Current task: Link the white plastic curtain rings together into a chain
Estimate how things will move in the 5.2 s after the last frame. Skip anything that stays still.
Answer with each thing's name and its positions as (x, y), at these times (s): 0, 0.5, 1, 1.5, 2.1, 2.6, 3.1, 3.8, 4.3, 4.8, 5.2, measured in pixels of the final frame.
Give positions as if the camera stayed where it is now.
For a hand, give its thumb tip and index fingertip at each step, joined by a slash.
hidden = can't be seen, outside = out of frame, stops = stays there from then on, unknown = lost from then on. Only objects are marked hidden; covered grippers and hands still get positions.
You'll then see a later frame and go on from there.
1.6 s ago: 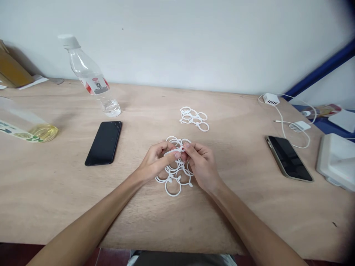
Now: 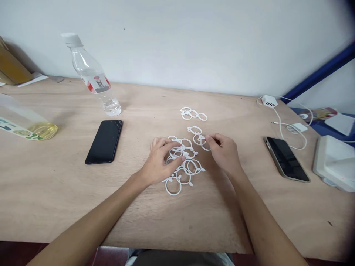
white plastic curtain ring: (206, 145) (204, 152) (207, 151) (206, 145) (193, 142) (181, 152) (182, 149) (183, 149) hidden hidden hidden
white plastic curtain ring: (199, 140) (199, 147) (203, 146) (194, 132) (192, 131) (192, 131) (192, 131) (192, 131) (190, 131) (209, 127) (188, 143)
white plastic curtain ring: (196, 131) (198, 138) (202, 138) (196, 131) (188, 123) (188, 123) (188, 123) (188, 123) (188, 123) (202, 125) (204, 125)
left hand: (184, 157)/(183, 147) (184, 160)/(184, 146) (196, 146)/(199, 145) (193, 131)/(195, 130) (193, 147)/(192, 152) (185, 151)/(185, 152) (184, 148)/(176, 159) (182, 144)/(172, 160) (173, 140)/(166, 155) (175, 143)/(174, 152) (180, 145)/(180, 146)
right hand: (207, 137)/(203, 142) (204, 139)/(201, 146) (208, 135)/(204, 145) (211, 132)/(203, 137) (200, 136)/(198, 133) (188, 144)/(187, 150) (189, 142)/(188, 151) (189, 143)/(190, 155) (198, 136)/(191, 132) (212, 126)/(213, 129) (192, 145)/(193, 149)

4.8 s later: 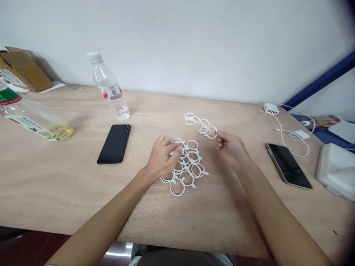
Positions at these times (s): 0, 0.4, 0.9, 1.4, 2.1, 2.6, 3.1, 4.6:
white plastic curtain ring: (211, 132) (192, 146) (193, 151) (189, 155) (188, 157) hidden hidden hidden
white plastic curtain ring: (205, 131) (207, 131) (207, 131) (207, 131) (207, 131) (207, 131) (205, 134) (182, 154)
left hand: (179, 146)/(179, 155) (185, 149)/(184, 149) (194, 158)/(193, 153) (189, 155)/(188, 146) (187, 152)/(178, 166) (185, 151)/(176, 164) (185, 154)/(185, 153) (186, 155)/(181, 161)
right hand: (215, 131)/(216, 134) (196, 149)/(196, 153) (190, 155)/(190, 158) (195, 148)/(196, 160) (193, 149)/(195, 163) (202, 141)/(196, 147) (203, 139)/(202, 140) (190, 149)/(189, 158)

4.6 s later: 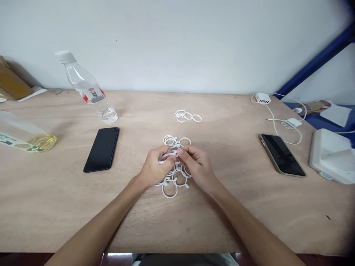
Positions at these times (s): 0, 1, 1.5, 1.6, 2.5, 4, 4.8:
white plastic curtain ring: (197, 118) (196, 118) (188, 128) (182, 135) (175, 152) hidden hidden
white plastic curtain ring: (188, 116) (188, 116) (188, 116) (188, 116) (188, 116) (196, 123) (211, 125)
white plastic curtain ring: (181, 116) (181, 116) (181, 116) (181, 116) (181, 116) (191, 124) (195, 132)
left hand: (175, 156)/(170, 162) (175, 156)/(175, 154) (175, 150)/(174, 142) (171, 146)/(172, 137) (174, 148)/(175, 160) (177, 154)/(176, 149) (177, 152)/(175, 149)
right hand: (177, 149)/(178, 159) (195, 125)/(194, 121) (192, 125)/(191, 132) (187, 134)/(188, 140) (180, 145)/(181, 154) (199, 125)/(197, 128) (205, 120)/(205, 123)

